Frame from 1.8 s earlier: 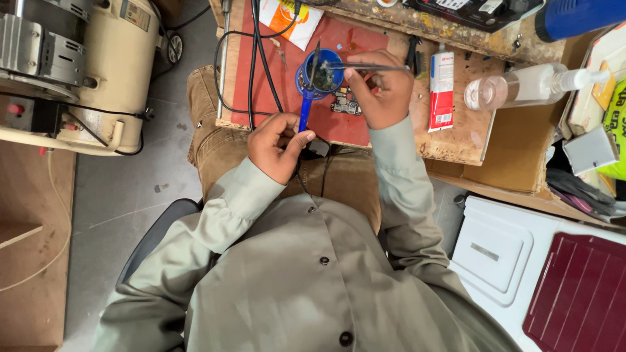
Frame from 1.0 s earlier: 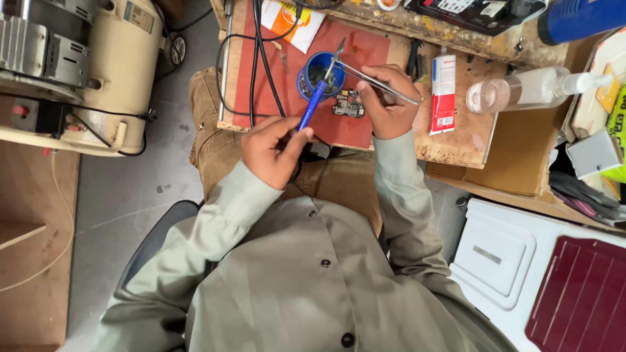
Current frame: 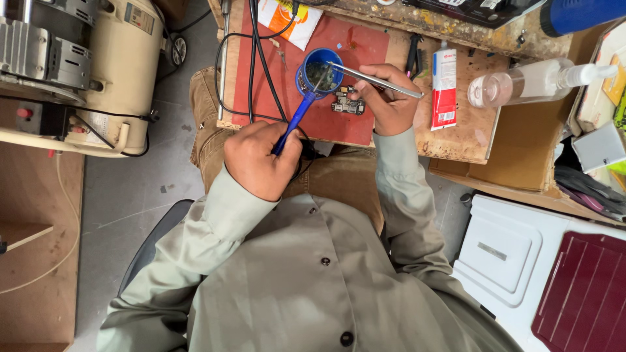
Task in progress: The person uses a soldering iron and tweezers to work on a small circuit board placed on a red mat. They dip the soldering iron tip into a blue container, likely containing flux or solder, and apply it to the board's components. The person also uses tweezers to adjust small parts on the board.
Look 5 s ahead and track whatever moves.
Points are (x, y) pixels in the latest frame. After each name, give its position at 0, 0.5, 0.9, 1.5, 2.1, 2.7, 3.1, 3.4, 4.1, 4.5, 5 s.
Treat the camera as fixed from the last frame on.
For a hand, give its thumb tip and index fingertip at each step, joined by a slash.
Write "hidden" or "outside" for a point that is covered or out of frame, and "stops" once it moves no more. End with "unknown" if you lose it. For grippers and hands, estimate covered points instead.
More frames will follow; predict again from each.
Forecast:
blue soldering iron: (301, 112) (298, 110) (299, 108) (300, 107) (301, 108) (308, 115) (304, 114) (305, 110) (364, 145) (411, 114) (400, 115)
metal tweezers: (376, 79) (373, 80) (372, 82) (377, 79) (379, 78) (376, 80) (390, 77) (399, 56) stops
left hand: (293, 135)/(293, 130) (292, 132)/(292, 127) (292, 131)/(290, 126) (294, 130)/(293, 127) (295, 131)/(293, 127) (301, 140)/(300, 133) (297, 138)/(298, 132) (297, 136)/(297, 131) (366, 172)/(359, 164) (345, 148)/(348, 122) (343, 148)/(340, 111)
right hand: (361, 82)/(364, 70) (359, 84)/(361, 71) (357, 85)/(361, 71) (363, 83)/(366, 70) (365, 80)/(369, 68) (362, 84)/(366, 72) (376, 81)/(379, 67) (400, 52)/(392, 62) (362, 134)/(370, 124) (408, 107)/(403, 97) (388, 107)/(385, 103)

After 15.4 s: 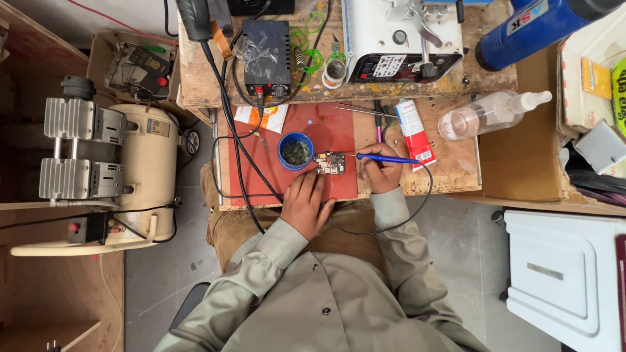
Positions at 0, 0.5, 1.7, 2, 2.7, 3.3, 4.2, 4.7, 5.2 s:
blue soldering iron: (378, 157) (379, 157) (364, 154) (347, 153) (378, 162) (389, 160) (372, 168) (347, 155) (357, 193)
right hand: (368, 161)/(364, 153) (369, 159)/(364, 152) (351, 148)/(349, 151) (337, 144)/(342, 153) (367, 158)/(367, 158) (379, 158)/(377, 155) (360, 162)/(358, 163) (339, 147)/(343, 156) (348, 181)/(349, 176)

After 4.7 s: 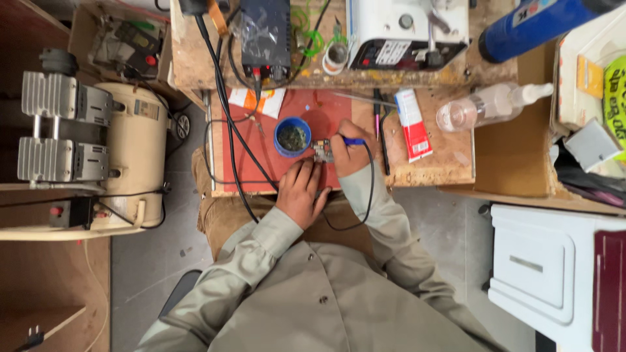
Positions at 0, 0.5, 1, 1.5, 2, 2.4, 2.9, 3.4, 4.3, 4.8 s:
blue soldering iron: (347, 142) (355, 181) (366, 171) (366, 171) (366, 172) (370, 162) (371, 165) (368, 167) (353, 127) (380, 161)
right hand: (339, 134)/(344, 143) (346, 169)/(347, 164) (357, 167)/(355, 162) (355, 166)/(356, 164) (356, 164)/(355, 164) (362, 154)/(359, 155) (364, 157)/(360, 156) (361, 158)/(357, 159) (339, 124)/(342, 133) (369, 153)/(370, 153)

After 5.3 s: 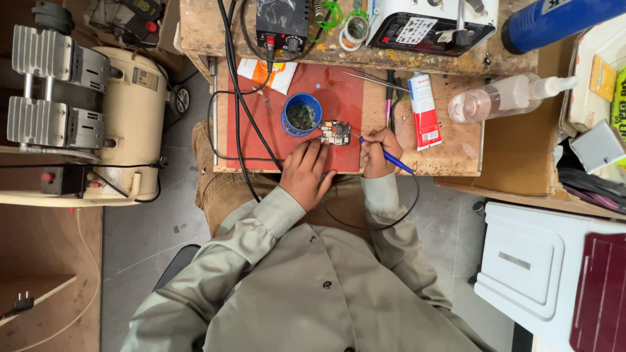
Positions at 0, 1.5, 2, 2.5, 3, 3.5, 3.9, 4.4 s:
blue soldering iron: (379, 151) (375, 148) (349, 77) (328, 159) (381, 147) (376, 148) (376, 146) (368, 121)
right hand: (370, 140)/(369, 143) (359, 131)/(360, 139) (336, 83)/(346, 93) (325, 143)/(329, 145) (374, 138)/(370, 137) (368, 139)/(364, 138) (368, 137)/(363, 137) (353, 110)/(358, 121)

